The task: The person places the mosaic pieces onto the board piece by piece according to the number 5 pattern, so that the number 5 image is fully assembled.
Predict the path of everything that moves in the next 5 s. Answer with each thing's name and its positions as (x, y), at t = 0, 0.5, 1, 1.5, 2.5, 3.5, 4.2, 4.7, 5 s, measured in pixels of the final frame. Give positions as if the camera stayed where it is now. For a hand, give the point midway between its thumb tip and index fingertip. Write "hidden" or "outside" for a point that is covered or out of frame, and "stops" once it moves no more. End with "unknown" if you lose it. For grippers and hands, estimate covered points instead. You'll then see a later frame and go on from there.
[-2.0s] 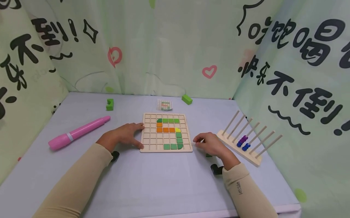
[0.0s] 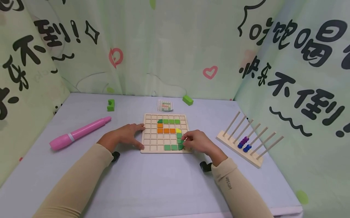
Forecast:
dark green rounded mosaic tile: (182, 142) (163, 144) (160, 147) stops
light green square mosaic tile: (206, 147) (206, 147) (206, 147) (206, 147) hidden (202, 145) (180, 141) (164, 140) (160, 141)
right hand: (188, 142) (170, 144) (165, 145) (165, 145) (203, 143) (206, 143) (186, 140) (170, 139) (166, 140)

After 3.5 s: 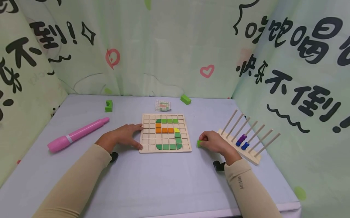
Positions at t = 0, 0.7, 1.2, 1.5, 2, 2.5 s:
light green square mosaic tile: (200, 144) (178, 140) (163, 139) (158, 140) stops
right hand: (204, 141) (184, 139) (168, 138) (164, 139) stops

